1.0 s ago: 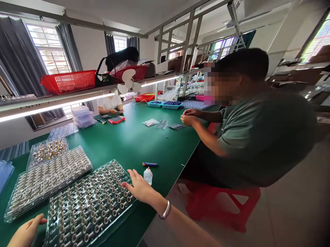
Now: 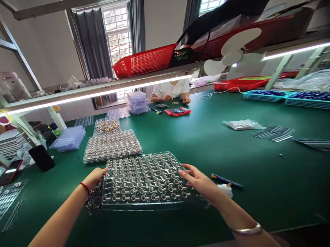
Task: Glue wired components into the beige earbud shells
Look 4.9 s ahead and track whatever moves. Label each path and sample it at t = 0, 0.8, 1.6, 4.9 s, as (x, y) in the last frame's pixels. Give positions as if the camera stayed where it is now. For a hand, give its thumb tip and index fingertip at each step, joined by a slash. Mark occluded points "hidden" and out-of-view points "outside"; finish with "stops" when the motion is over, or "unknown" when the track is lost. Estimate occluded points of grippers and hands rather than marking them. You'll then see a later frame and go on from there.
clear plastic tray of earbud shells: (147, 180) (135, 177) (147, 187) (122, 161)
left hand: (109, 170)/(109, 170) (95, 163)/(93, 173) (112, 190)/(100, 197) (91, 155)/(92, 158)
right hand: (180, 169)/(180, 166) (168, 166)/(168, 161) (174, 177)/(179, 174) (139, 153)/(140, 150)

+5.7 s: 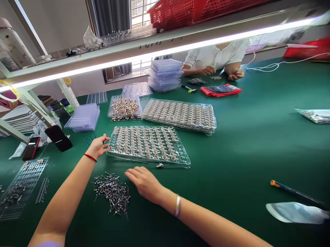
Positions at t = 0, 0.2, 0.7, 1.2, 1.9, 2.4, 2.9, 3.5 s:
clear plastic tray of earbud shells: (147, 145) (147, 144) (153, 151) (154, 151) (163, 160) (166, 161) stops
beige earbud shell: (160, 165) (158, 163) hidden hidden hidden (176, 198) stops
left hand: (106, 134)/(109, 136) (106, 133)/(109, 135) (113, 143)/(114, 143) (108, 175)/(113, 174) (114, 176)/(113, 183) (111, 178)/(114, 176) (134, 192)/(136, 190) (146, 223)/(149, 215)
right hand: (132, 181)/(125, 178) (161, 173)/(152, 171) (137, 181)/(131, 181) (126, 180)/(119, 180) (171, 183)/(166, 181) (138, 196)/(127, 193) (155, 209)/(147, 205) (157, 208)/(154, 212)

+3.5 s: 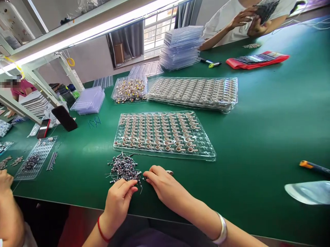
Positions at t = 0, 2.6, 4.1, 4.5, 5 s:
small dark wired component: (143, 180) (177, 204) (182, 209) stops
left hand: (135, 188)/(139, 183) (171, 207)/(166, 207) (171, 209)/(163, 207) (170, 209)/(162, 208) (171, 215)/(169, 214)
right hand: (150, 179)/(146, 183) (186, 198)/(183, 185) (189, 213)/(191, 217) (187, 211)/(188, 216) (186, 213)/(188, 216)

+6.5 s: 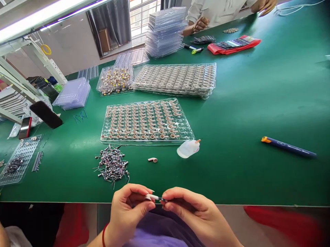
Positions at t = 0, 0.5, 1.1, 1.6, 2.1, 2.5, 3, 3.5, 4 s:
beige earbud shell: (152, 197) (150, 196) (151, 197) (153, 198) (156, 201) (158, 202) (159, 204) stops
small dark wired component: (161, 200) (162, 199) (161, 202) (162, 200) (164, 202) (164, 205) (165, 207) (165, 205) hidden
left hand: (154, 206)/(147, 196) (154, 203)/(147, 194) (154, 205)/(145, 196) (157, 205)/(149, 190) (160, 209)/(155, 199) (159, 210)/(156, 202) (159, 212)/(157, 205) (159, 214)/(157, 203) (160, 217)/(160, 207)
right hand: (166, 205)/(162, 202) (164, 203)/(162, 201) (167, 208)/(164, 208) (167, 201)/(165, 200) (166, 204)/(164, 204) (168, 207)/(166, 206) (168, 209)/(168, 209) stops

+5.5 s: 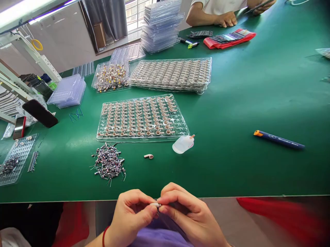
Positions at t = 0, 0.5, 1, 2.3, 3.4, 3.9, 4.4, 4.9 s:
left hand: (158, 208)/(159, 210) (151, 206)/(156, 208) (153, 208)/(160, 205) (156, 215)/(162, 208) (160, 210)/(162, 209) (157, 206)/(162, 209) stops
right hand: (160, 206)/(159, 209) (159, 206)/(156, 203) (162, 212)/(160, 212) (165, 212)/(162, 209) (165, 205)/(161, 206) (164, 203)/(161, 205) stops

